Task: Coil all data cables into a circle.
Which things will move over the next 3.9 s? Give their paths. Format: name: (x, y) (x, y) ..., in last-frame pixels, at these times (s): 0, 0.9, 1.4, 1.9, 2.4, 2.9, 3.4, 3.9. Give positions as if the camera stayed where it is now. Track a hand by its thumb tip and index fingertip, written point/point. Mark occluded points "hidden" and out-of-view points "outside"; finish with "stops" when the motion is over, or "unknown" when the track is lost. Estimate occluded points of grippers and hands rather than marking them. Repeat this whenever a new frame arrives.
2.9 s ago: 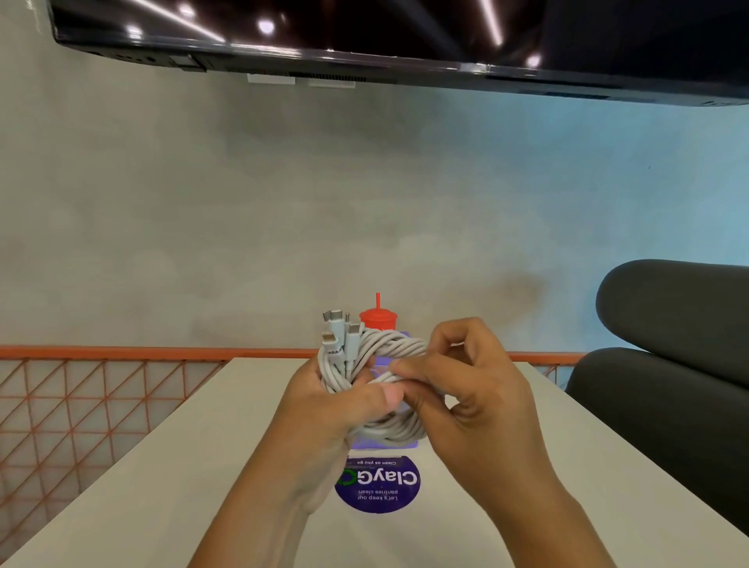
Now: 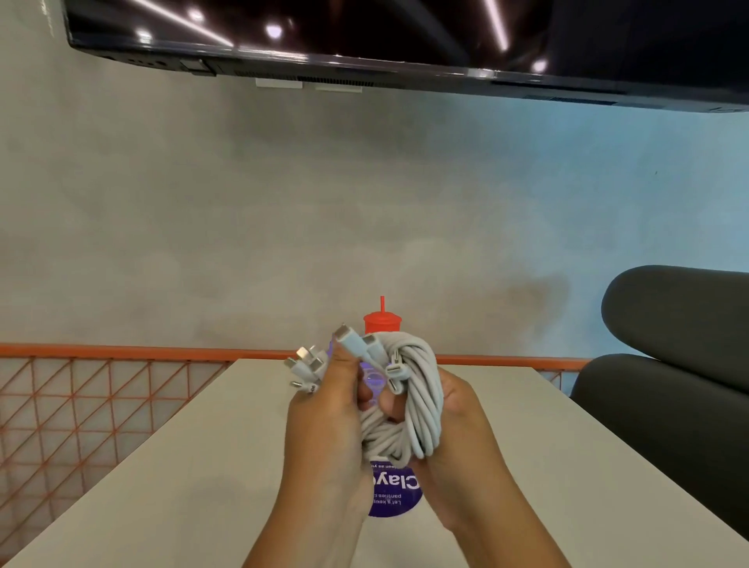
coiled white data cables: (386, 398) (417, 417) (402, 400) (392, 393) (375, 388) (370, 396) (409, 396) (418, 398)
left hand: (352, 337)/(381, 360) (397, 333)/(419, 385) (376, 338)/(399, 369) (363, 329)/(381, 359) (338, 336)/(344, 379) (333, 334)/(339, 358) (386, 334)/(405, 379) (367, 344)/(394, 369)

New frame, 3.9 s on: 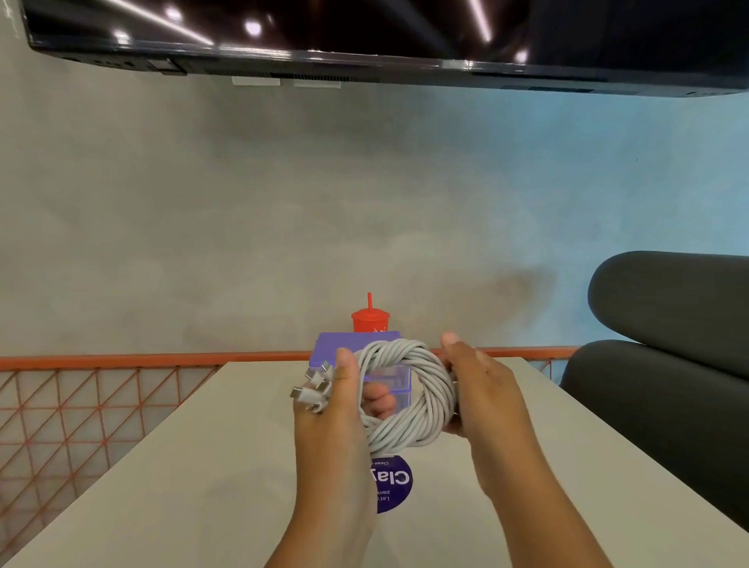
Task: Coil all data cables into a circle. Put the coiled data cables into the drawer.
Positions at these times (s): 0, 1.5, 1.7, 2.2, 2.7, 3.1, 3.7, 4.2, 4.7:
coiled white data cables: (394, 395) outside stops
left hand: (341, 342)/(370, 366) outside outside outside outside outside (297, 485)/(304, 494) (328, 420)/(305, 409) (332, 404)/(321, 390)
right hand: (441, 326)/(419, 370) outside outside outside (544, 558)/outside (520, 537)/(479, 562) (420, 464)/(407, 483) (366, 439)/(365, 425) (374, 471)/(369, 449)

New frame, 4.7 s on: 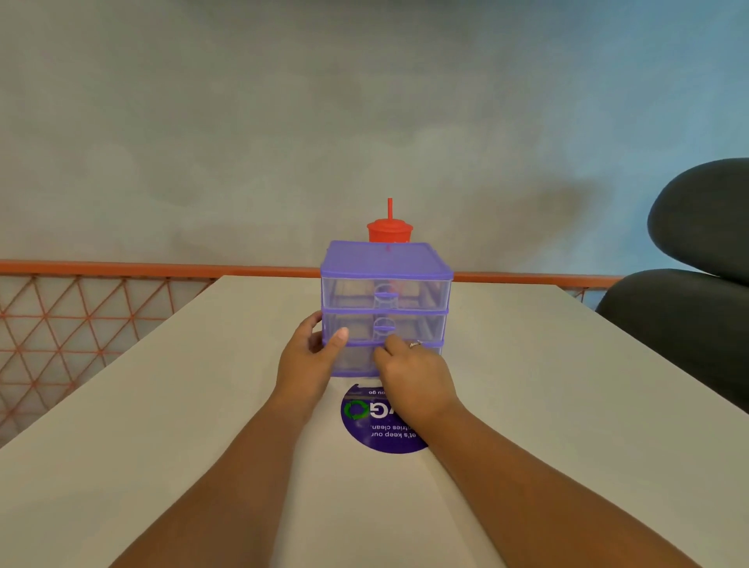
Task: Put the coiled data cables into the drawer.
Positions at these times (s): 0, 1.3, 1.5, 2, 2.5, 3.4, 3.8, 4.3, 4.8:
coiled white data cables: outside outside outside outside outside outside (429, 560) (402, 425) (400, 384)
clear plastic drawer: (372, 360) (378, 390) (380, 402) (388, 409) (399, 410) stops
left hand: (346, 325)/(331, 307) (339, 323)/(335, 312) (341, 320)/(337, 310) (343, 317)/(336, 308) (320, 343)/(311, 331) outside outside (382, 352)/(382, 381) (376, 351)/(386, 328)
right hand: (394, 401)/(391, 378) (391, 422)/(385, 408) (400, 434)/(394, 433) (401, 448)/(400, 447) (465, 446)/(451, 396) outside outside (440, 411)/(435, 389) (440, 351)/(428, 353)

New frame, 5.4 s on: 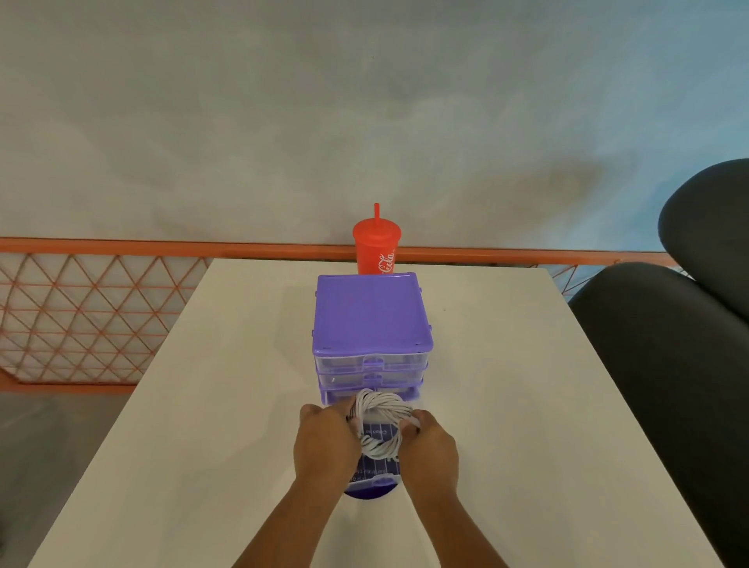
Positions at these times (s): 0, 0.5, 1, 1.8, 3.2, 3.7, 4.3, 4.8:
clear plastic drawer: (372, 459) (372, 459) (372, 459) (372, 459) (371, 446) (374, 433) (374, 420) (374, 421)
purple mini drawer cabinet: (371, 340) (371, 340) (371, 340) (371, 340) (371, 340) (379, 341) (383, 348) (384, 350)
left hand: (353, 406)/(355, 387) (355, 400)/(353, 399) (360, 406)/(351, 405) (357, 410)/(347, 409) (324, 325)/(298, 323) (348, 330)/(347, 331) (350, 337)/(352, 339) (350, 338)/(350, 342)
right hand: (414, 413)/(410, 406) (385, 480)/(389, 452) (397, 492)/(407, 467) (391, 491)/(395, 451) (388, 450)/(407, 423) (374, 442)/(404, 402) (379, 428)/(435, 385) (360, 415)/(430, 377)

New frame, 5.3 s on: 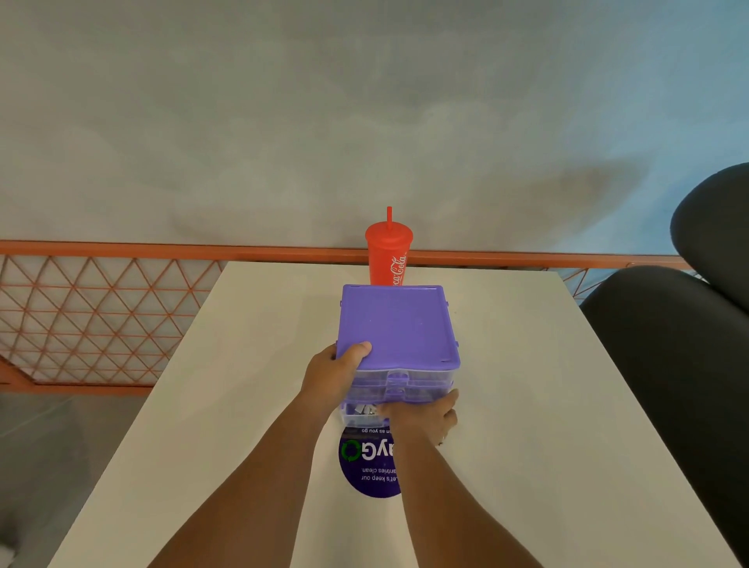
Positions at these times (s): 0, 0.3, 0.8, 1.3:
coiled white data cables: (369, 410) (385, 408) hidden hidden
clear plastic drawer: (377, 417) (389, 413) (387, 406) (381, 394)
purple mini drawer cabinet: (398, 350) (395, 349) (394, 350) (384, 340)
left hand: (365, 339)/(366, 342) (365, 339)/(364, 342) (360, 337)/(361, 341) (355, 327)/(352, 321)
right hand: (380, 402)/(454, 388) (394, 421)/(426, 388) (398, 407)/(429, 391) (412, 394)/(418, 375)

